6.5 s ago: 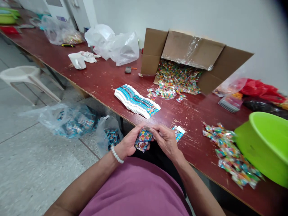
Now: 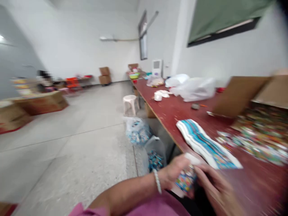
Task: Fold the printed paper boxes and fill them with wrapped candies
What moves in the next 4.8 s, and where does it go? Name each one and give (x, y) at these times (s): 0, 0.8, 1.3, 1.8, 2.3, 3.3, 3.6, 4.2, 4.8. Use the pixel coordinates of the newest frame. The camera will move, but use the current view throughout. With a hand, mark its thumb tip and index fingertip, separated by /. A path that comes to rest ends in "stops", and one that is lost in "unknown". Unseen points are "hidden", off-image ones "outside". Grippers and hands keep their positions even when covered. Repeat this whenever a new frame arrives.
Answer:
blue printed paper box: (185, 178) (193, 170) (197, 173) (200, 184) (203, 184) (204, 190) (207, 190) (209, 190) (203, 188)
left hand: (192, 164)/(198, 176) (196, 150)/(205, 163) (198, 154)/(208, 167) (203, 164)/(208, 177) (202, 161)/(214, 175) (212, 172)/(217, 181) (212, 175)/(216, 194) (210, 175)/(217, 197) (209, 177)/(213, 194)

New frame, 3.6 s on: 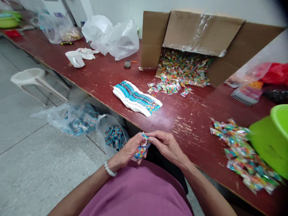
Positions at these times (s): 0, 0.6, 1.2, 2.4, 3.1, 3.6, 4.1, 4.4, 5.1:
blue printed paper box: (141, 148) (143, 145) (140, 147) (138, 149) (137, 148) (136, 146) (136, 147) (135, 148) (131, 152)
left hand: (142, 135)/(149, 143) (142, 133)/(150, 144) (142, 135)/(147, 144) (138, 136)/(145, 145) (139, 132)/(145, 132) (137, 131)/(144, 130) (138, 133)/(144, 128) (138, 134)/(145, 129) (134, 136)/(144, 129)
right hand: (149, 139)/(143, 138) (151, 133)/(148, 138) (146, 132)/(146, 138) (145, 139)/(142, 135) (148, 138)/(142, 138) (145, 137)/(143, 138) (142, 136)/(144, 138) (141, 136)/(143, 139) (135, 138)/(138, 142)

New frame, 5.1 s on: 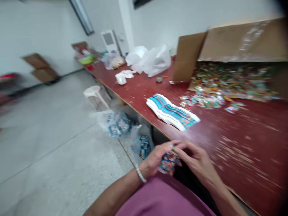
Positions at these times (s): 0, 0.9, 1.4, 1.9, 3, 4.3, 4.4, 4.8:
blue printed paper box: (168, 162) (169, 159) (168, 157) (170, 159) (170, 160) (173, 165) stops
left hand: (172, 146)/(180, 142) (170, 146)/(179, 141) (169, 142)/(177, 145) (172, 144)/(178, 140) (172, 144)/(178, 141) (172, 145)/(181, 150) (171, 145)/(182, 153) (172, 144)/(180, 145)
right hand: (173, 149)/(176, 154) (177, 146)/(174, 149) (178, 148)/(171, 145) (176, 148)/(177, 150) (174, 148)/(174, 150) (179, 153)/(178, 157) (179, 154)/(179, 158) (182, 156)/(178, 158)

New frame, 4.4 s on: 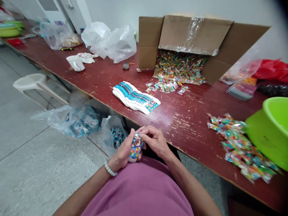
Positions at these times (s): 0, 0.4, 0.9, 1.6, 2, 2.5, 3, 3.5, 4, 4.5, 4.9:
blue printed paper box: (136, 148) (136, 147) (134, 147) (135, 146) (139, 146) (126, 145) (125, 137) (143, 137) (137, 141) (135, 144) (135, 143)
orange and green wrapped candy: (183, 90) (183, 90) (183, 90) (183, 90) (183, 90) (178, 93) (171, 103) hidden hidden hidden hidden
left hand: (134, 129)/(146, 135) (135, 128)/(144, 128) (136, 129)/(144, 133) (136, 130)/(142, 129) (139, 132)/(141, 128) (127, 137)/(128, 135) (129, 134)/(130, 132) (146, 139)/(147, 135) (140, 129)/(142, 132) (137, 129)/(142, 133) (134, 125)/(144, 127)
right hand: (139, 135)/(141, 139) (142, 136)/(139, 139) (139, 137)/(140, 140) (137, 138)/(137, 138) (138, 137)/(140, 137) (175, 94)/(176, 91) (176, 100)/(173, 103) (150, 128)/(149, 130) (145, 131)/(144, 126) (139, 132)/(139, 134) (137, 134)/(139, 135)

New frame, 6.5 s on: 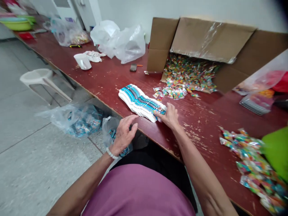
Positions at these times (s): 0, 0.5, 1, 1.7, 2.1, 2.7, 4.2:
blue printed paper box: (160, 113) (161, 114) (158, 132) (156, 133) (154, 142) (151, 148) hidden
left hand: (137, 124)/(139, 117) (152, 119)/(153, 109) (164, 137)/(167, 141) (163, 140)/(159, 132) (158, 141)/(154, 129) (151, 132)/(157, 139) unknown
right hand: (156, 112)/(166, 104) (169, 107)/(170, 109) (165, 117)/(165, 116) (159, 131)/(156, 127) (160, 133)/(160, 132) (159, 135)/(156, 136) (163, 97)/(163, 93)

